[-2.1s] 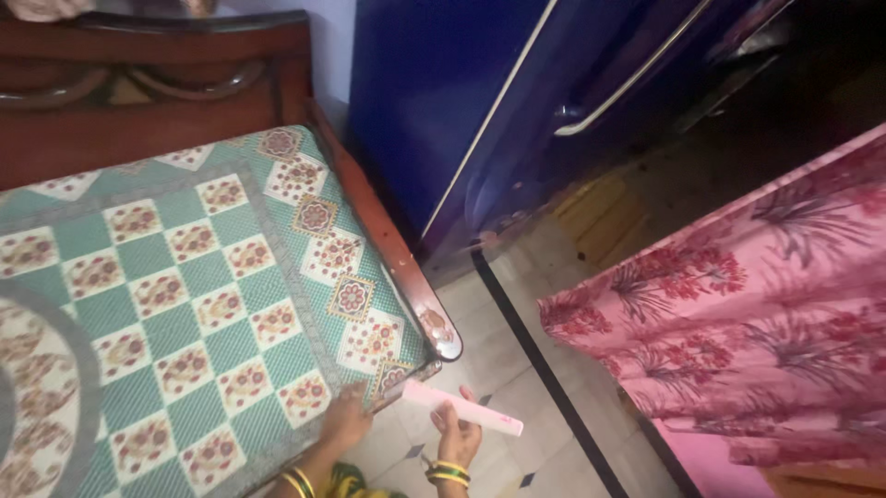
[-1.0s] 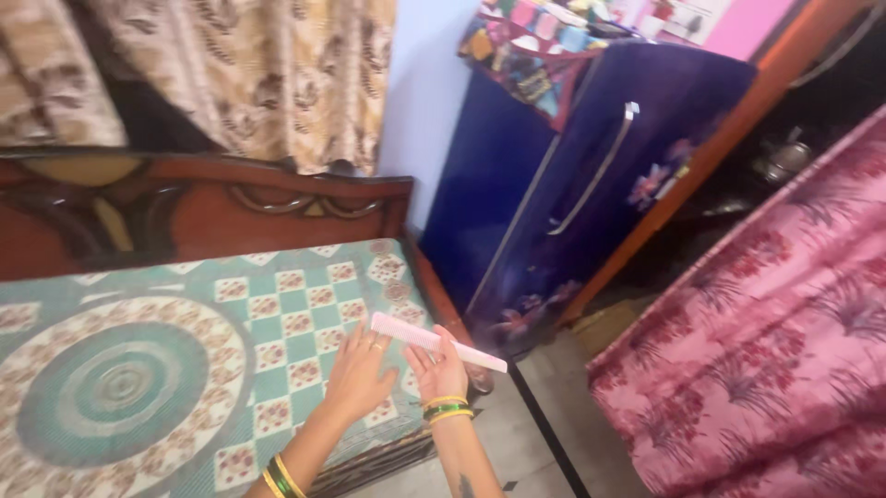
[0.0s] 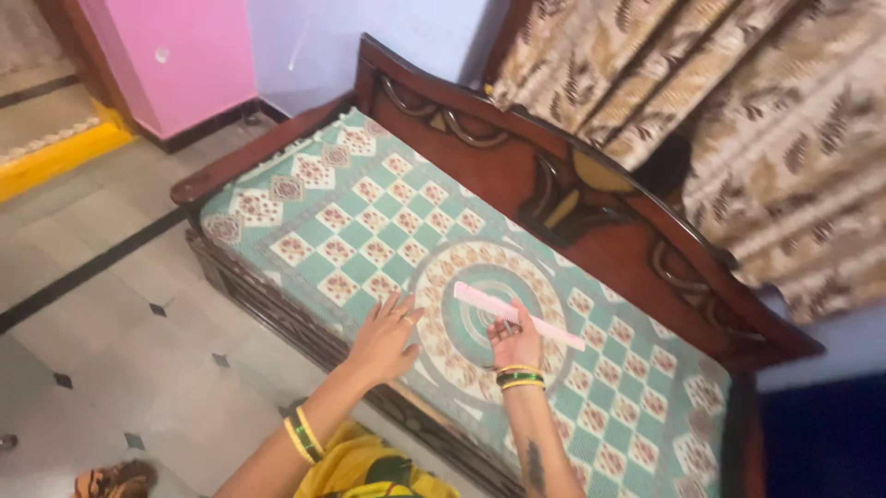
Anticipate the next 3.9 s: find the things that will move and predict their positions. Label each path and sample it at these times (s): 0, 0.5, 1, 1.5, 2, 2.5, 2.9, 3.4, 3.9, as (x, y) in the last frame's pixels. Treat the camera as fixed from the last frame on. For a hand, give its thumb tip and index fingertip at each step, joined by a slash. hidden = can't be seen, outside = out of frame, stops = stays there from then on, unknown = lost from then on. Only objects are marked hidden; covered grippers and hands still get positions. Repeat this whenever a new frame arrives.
pink plastic comb: (518, 315) (378, 231) (327, 188) (375, 169) (366, 181) (348, 215) (366, 232) (363, 247) (344, 254)
left hand: (413, 350)/(420, 311) (285, 271)/(291, 235) (180, 199)/(193, 175) (200, 133)/(221, 122) (260, 127)/(279, 124) (317, 174)/(330, 180) (338, 199)/(349, 205) (340, 223)/(352, 227) (299, 226)/(312, 232)
right hand: (522, 309)/(513, 304) (383, 226)/(378, 225) (331, 182)/(330, 178) (379, 164)/(382, 163) (370, 174)/(378, 176) (352, 208)/(361, 217) (368, 227)/(376, 234) (366, 242)/(370, 251) (348, 251)/(349, 256)

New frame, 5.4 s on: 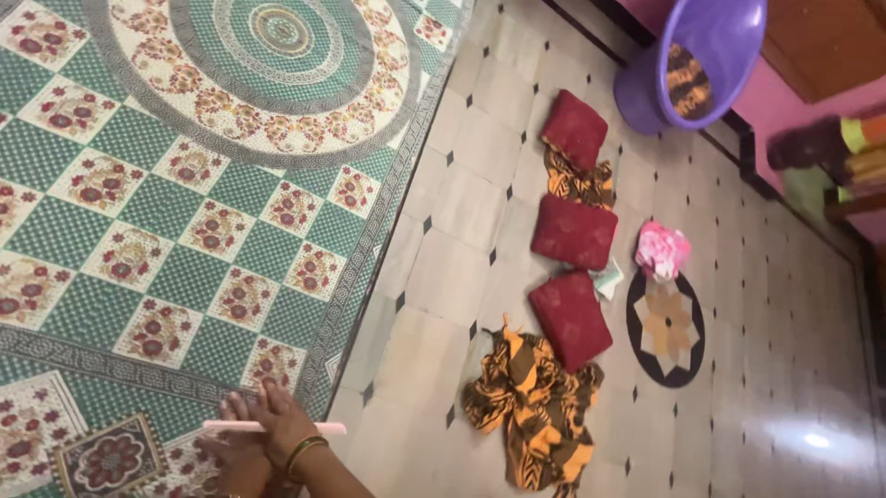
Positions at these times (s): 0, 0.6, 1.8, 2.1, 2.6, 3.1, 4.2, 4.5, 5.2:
pink plastic comb: (274, 427) hidden outside outside outside outside outside outside outside
left hand: (269, 442)/(257, 397) (218, 442)/(205, 403) outside outside outside outside outside outside outside
right hand: (266, 437)/(250, 406) (260, 445)/(251, 419) outside outside outside outside outside outside outside

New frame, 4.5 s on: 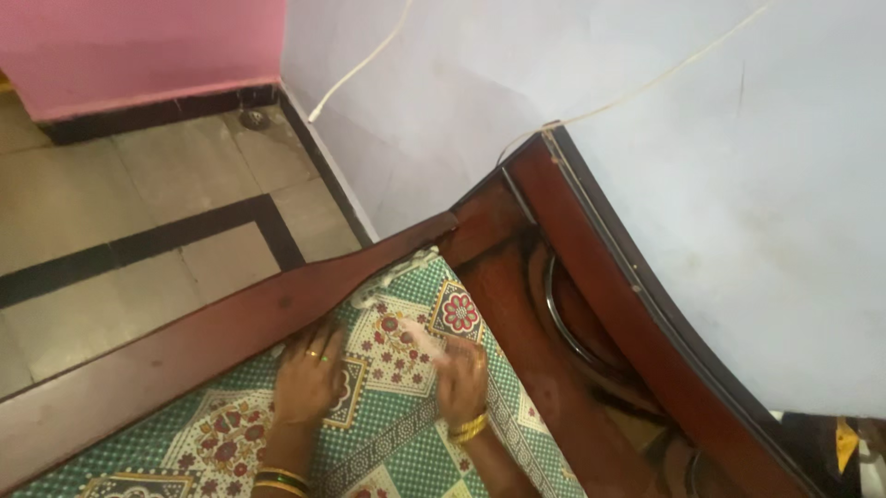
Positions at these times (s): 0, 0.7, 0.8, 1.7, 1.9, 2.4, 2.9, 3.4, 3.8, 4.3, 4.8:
pink plastic comb: (443, 357) (446, 334) (446, 334) (448, 334) (444, 334) (446, 331) (434, 322) (464, 328) (462, 314) (469, 286) (463, 302)
left hand: (338, 361)/(340, 324) (395, 281)/(395, 275) (397, 282)/(396, 274) (421, 324)/(412, 266) (408, 298)/(426, 269) (416, 305)/(414, 261) (381, 309)/(378, 279) (399, 332)/(377, 287) (397, 330)/(379, 287) (399, 331)/(379, 290) (400, 335)/(383, 297)
right hand: (440, 362)/(439, 355) (420, 335)/(427, 321) (423, 333)/(426, 321) (427, 334)/(427, 321) (426, 336)/(426, 320) (427, 332)/(428, 317) (425, 325)/(425, 312) (453, 324)/(457, 302) (436, 305)/(433, 279) (435, 276)/(438, 260) (430, 289)/(434, 278)

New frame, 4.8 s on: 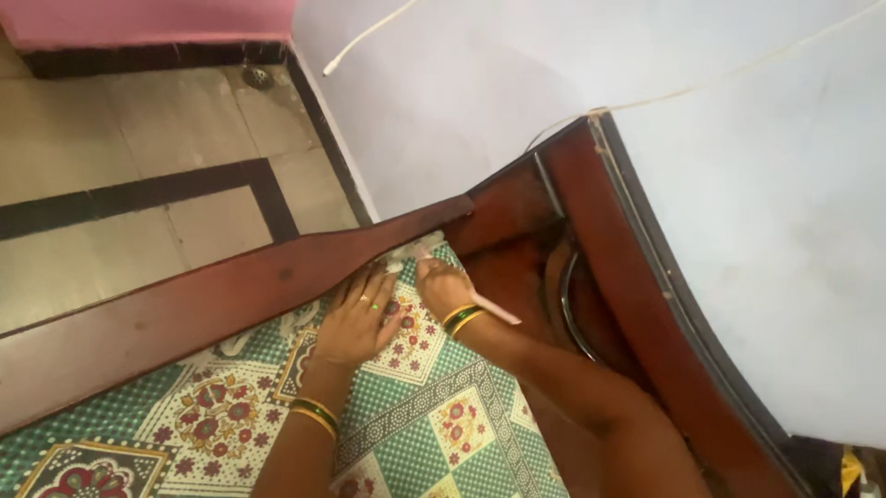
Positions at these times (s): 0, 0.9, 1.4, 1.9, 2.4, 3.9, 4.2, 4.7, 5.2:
pink plastic comb: (467, 292) (478, 266) (445, 266) (500, 281) (482, 255) (479, 254) (470, 258) (468, 239) (469, 241)
left hand: (401, 315)/(389, 272) (400, 316)/(385, 271) (408, 322)/(391, 263) (384, 311)/(381, 273) (380, 307)/(383, 271) (406, 318)/(400, 264) stops
right hand: (434, 274)/(440, 263) (431, 264)/(436, 260) (420, 255)/(426, 251) (467, 265)/(471, 259) (447, 245)/(455, 243) (501, 274)/(510, 246) (468, 246)/(473, 260) (485, 206)/(473, 235) (494, 215)/(474, 228)

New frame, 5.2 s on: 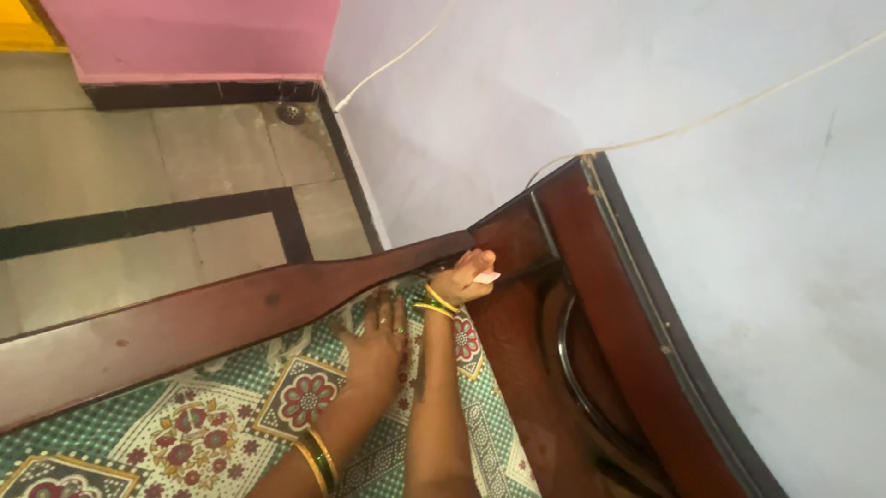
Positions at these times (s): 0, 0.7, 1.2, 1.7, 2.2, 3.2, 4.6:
pink plastic comb: (468, 277) (499, 316) (474, 288) (462, 269) (457, 275) (478, 333) (453, 269)
left hand: (396, 358)/(395, 292) (396, 335)/(395, 288) (392, 332)/(393, 287) (389, 381)/(393, 304) (388, 346)/(392, 299) (402, 343)/(391, 282) (405, 348)/(392, 282)
right hand: (494, 252)/(473, 263) (570, 314)/(527, 327) (527, 272)/(487, 292) (496, 245)/(464, 257) (487, 262)/(455, 271) (476, 327)/(481, 318) (442, 280)/(452, 273)

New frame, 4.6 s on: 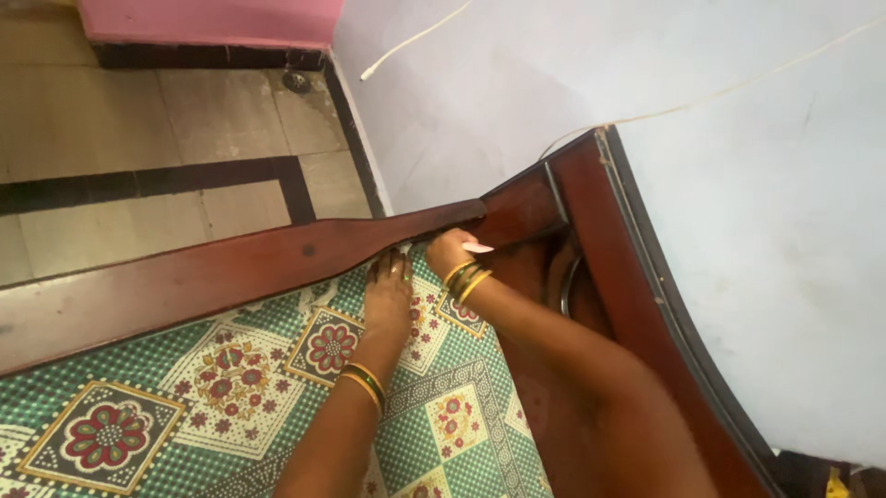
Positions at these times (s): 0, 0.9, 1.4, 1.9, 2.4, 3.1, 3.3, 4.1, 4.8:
pink plastic comb: (457, 245) (533, 263) (496, 251) (475, 239) (507, 269) (482, 296) (470, 308) (491, 256) (519, 301)
left hand: (415, 313)/(404, 251) (401, 299)/(402, 253) (404, 310)/(403, 255) (392, 337)/(384, 270) (369, 334)/(373, 269) (377, 338)/(373, 270) (375, 337)/(375, 269) (378, 340)/(377, 272) (379, 320)/(375, 270)
right hand: (445, 255)/(456, 248) (507, 262)/(515, 256) (471, 248)/(478, 242) (452, 243)/(465, 241) (490, 264)/(496, 260) (469, 291)/(475, 265) (454, 296)/(472, 262) (454, 245)/(460, 244) (491, 280)/(488, 265)

